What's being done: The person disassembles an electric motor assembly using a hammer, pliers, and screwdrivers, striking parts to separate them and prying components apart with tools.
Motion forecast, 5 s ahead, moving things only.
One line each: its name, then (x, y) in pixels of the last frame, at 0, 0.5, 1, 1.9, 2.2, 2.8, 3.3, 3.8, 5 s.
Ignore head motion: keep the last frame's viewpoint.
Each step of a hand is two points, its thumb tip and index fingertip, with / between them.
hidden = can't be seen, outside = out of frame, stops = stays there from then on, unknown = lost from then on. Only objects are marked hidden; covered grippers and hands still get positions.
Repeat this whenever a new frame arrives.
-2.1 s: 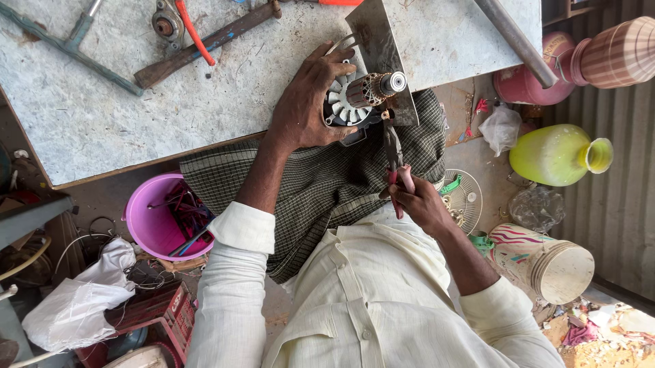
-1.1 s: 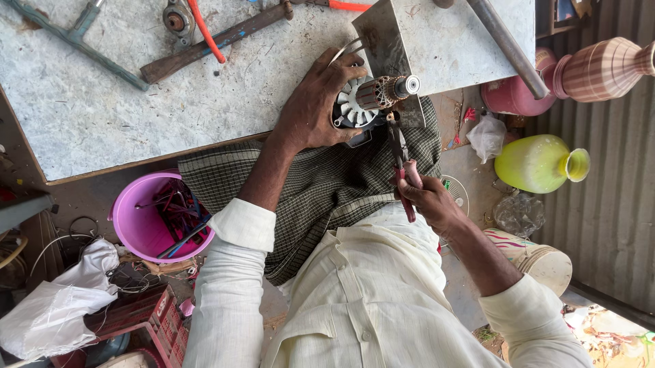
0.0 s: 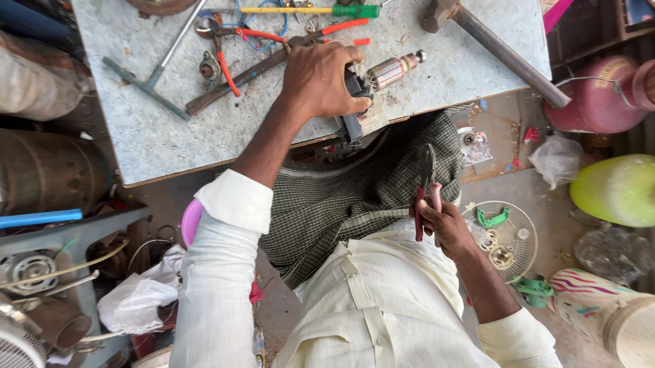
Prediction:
electric motor assembly with metal plate: (363, 86) (367, 71) (367, 68) (359, 68) stops
pliers with red and pink handles: (429, 189) (468, 115) (457, 61) (438, 54) stops
rusty steel chisel: (241, 80) (241, 80) (241, 80) (241, 80) (241, 72) outside (350, 66) (362, 95) (352, 84)
left hand: (363, 103)/(357, 57) (358, 95)/(344, 34) (366, 88)/(336, 18) (227, 70)/(226, 59) (267, 72)/(260, 53) outside (361, 89)/(352, 61) (374, 114)/(365, 90) (368, 105)/(361, 98)
right hand: (422, 202)/(415, 210) (443, 139)/(465, 120) (434, 93)/(460, 56) (483, 44)/(478, 53) (469, 47)/(470, 51) (468, 47)/(469, 55) (469, 47)/(466, 56) (465, 54)/(464, 58) (463, 54)/(461, 61)

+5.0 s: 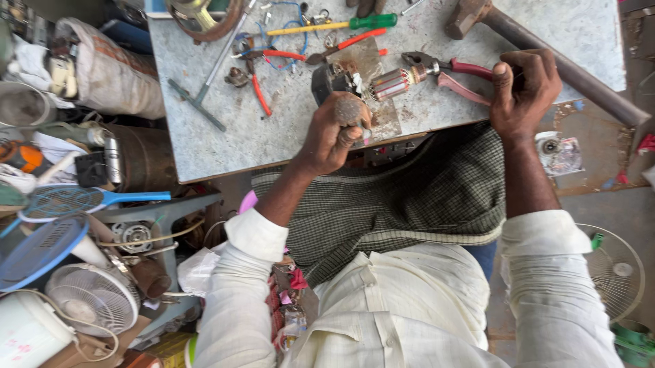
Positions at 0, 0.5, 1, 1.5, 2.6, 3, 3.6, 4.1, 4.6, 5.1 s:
rusty steel chisel: (348, 112) (347, 110) (341, 122) (344, 124) (352, 114) (360, 117) (362, 125) (373, 127) (333, 115) (266, 167)
heavy hammer with metal handle: (526, 43) (526, 43) (519, 47) (489, 85) (430, 122) (454, 101) (473, 118) (485, 126) (540, 133) (534, 154)
left hand: (358, 133)/(364, 122) (363, 128)/(365, 124) (372, 127)/(367, 121) (376, 131)/(374, 114) (363, 121)/(362, 115) (371, 120)/(365, 120) (370, 126)/(366, 111) (382, 125)/(380, 104) (344, 106)/(347, 104) (286, 164)/(292, 146)
right hand: (498, 67)/(506, 71) (496, 63)/(503, 66) (501, 50)/(521, 36) (501, 101)/(536, 80) (443, 129)/(410, 71) (420, 125)/(408, 81) (441, 125)/(414, 84) (470, 123)/(447, 81) (529, 160)/(566, 118) (533, 186)/(552, 164)

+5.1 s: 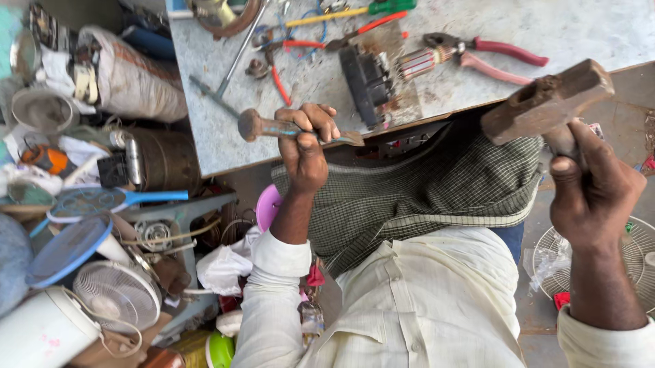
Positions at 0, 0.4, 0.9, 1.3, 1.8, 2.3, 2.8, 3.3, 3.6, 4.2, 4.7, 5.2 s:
electric motor assembly with metal plate: (386, 77) (386, 77) (386, 77) (386, 77) (386, 77) (386, 77) (397, 66) (416, 58) (417, 41) (420, 41) (383, 59) (421, 49)
rusty steel chisel: (297, 131) (323, 109) (302, 137) (305, 149) (309, 155) (307, 156) (298, 163) (291, 167) stops
heavy hammer with metal handle: (556, 125) (576, 158) (595, 89) (582, 11) outside (562, 11) stops
left hand: (305, 144)/(310, 127) (335, 116)/(340, 110) (321, 139)/(321, 143) (324, 146)/(311, 166) (332, 150)/(324, 168) (336, 151)/(325, 167) (325, 158)/(323, 167) (318, 163)/(313, 172) (315, 165)/(309, 176) (314, 165)/(310, 174) (314, 168)/(307, 178) (318, 163)/(308, 174)
right hand: (554, 160)/(573, 137) (574, 187)/(577, 171) (594, 123)/(594, 113) (571, 49)/(590, 36) (583, 7)/outside (477, 74)/(464, 59) (402, 101)/(405, 71) (447, 60)/(450, 41) (464, 28)/(451, 6) (454, 12)/outside (424, 27)/(415, 15) (470, 38)/(460, 19)

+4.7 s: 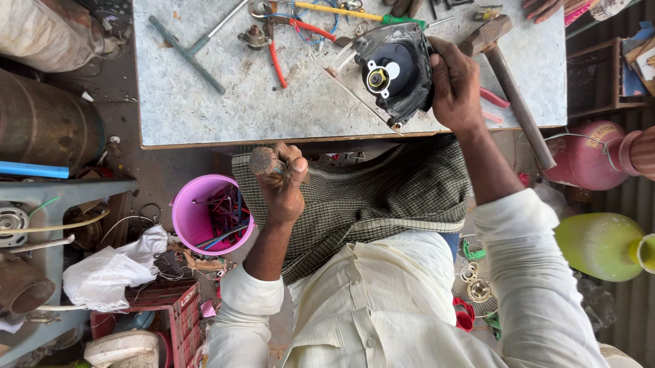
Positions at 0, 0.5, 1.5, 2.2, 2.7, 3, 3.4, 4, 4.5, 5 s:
electric motor assembly with metal plate: (391, 74) (401, 78) (392, 80) (378, 78) (393, 83) (392, 83) (392, 85) (392, 79) (391, 80) (384, 82)
rusty steel chisel: (267, 165) (272, 163) (328, 131) (331, 121) (333, 131) (341, 105) (351, 83) (377, 93) (384, 88) (380, 101)
left hand: (303, 163)/(289, 174) (306, 159)/(290, 169) (364, 134)/(347, 142) (371, 123)/(351, 133) (374, 133)/(352, 139) (347, 126)/(350, 109) (353, 98)/(365, 85) (390, 104)/(387, 100) (392, 100)/(393, 91) (392, 109)/(392, 97)
right hand: (432, 57)/(423, 46) (441, 80)/(437, 62) (396, 123)/(395, 116) (386, 88)/(407, 33) (399, 85)/(431, 62) (398, 91)/(424, 67) (399, 90)/(424, 69) (399, 92)/(422, 67) (398, 90)/(425, 65) (406, 98)/(414, 69)

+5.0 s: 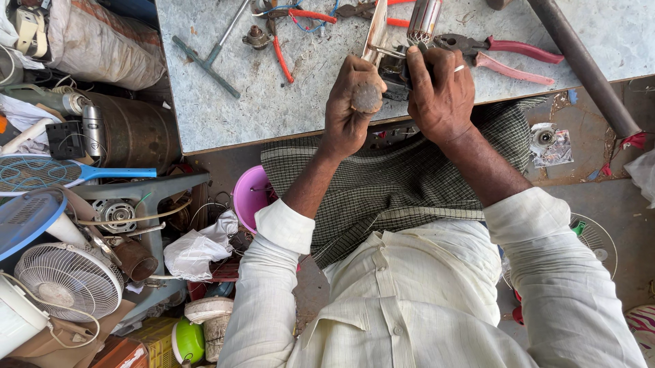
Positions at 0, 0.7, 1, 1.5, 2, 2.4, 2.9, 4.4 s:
rusty steel chisel: (366, 97) (391, 101) (387, 104) (366, 106) (371, 105) (374, 105) (377, 106) (371, 97)
left hand: (377, 105)/(383, 88) (394, 104)/(397, 77) (395, 112)/(396, 81) (382, 112)/(379, 86) (383, 107)/(384, 83) (385, 113)/(385, 83) (386, 110)/(388, 83) (378, 100)/(382, 75)
right hand: (421, 77)/(413, 48) (417, 78)/(415, 42) (413, 75)/(409, 46) (420, 74)/(407, 45) (419, 74)/(410, 45) (419, 75)/(409, 45) (414, 73)/(410, 41) (396, 91)/(399, 27)

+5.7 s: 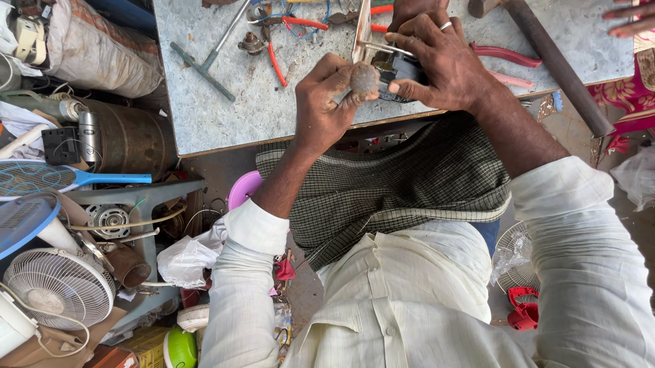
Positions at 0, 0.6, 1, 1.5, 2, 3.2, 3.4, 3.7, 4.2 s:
rusty steel chisel: (363, 80) (376, 96) (375, 83) (374, 84) (375, 82) (388, 85) (391, 81) (377, 80) (378, 74)
heavy hammer with metal handle: (536, 39) (536, 39) (536, 39) (536, 39) (556, 51) (511, 209) (431, 201) (135, 261) (90, 291)
left hand: (377, 93)/(371, 72) (382, 103)/(382, 74) (380, 96)/(378, 68) (373, 96)/(375, 67) (377, 91)/(377, 65) (390, 103)/(383, 70) (390, 107)/(383, 70) (397, 98)/(391, 59) (395, 94)/(387, 55)
right hand: (391, 98)/(392, 37) (388, 103)/(386, 40) (390, 102)/(388, 34) (516, 75)/(545, 54) (534, 56)/(573, 30) (544, 211)/(532, 197) (566, 177)/(582, 157) (468, 115)/(482, 91) (462, 101)/(462, 65)

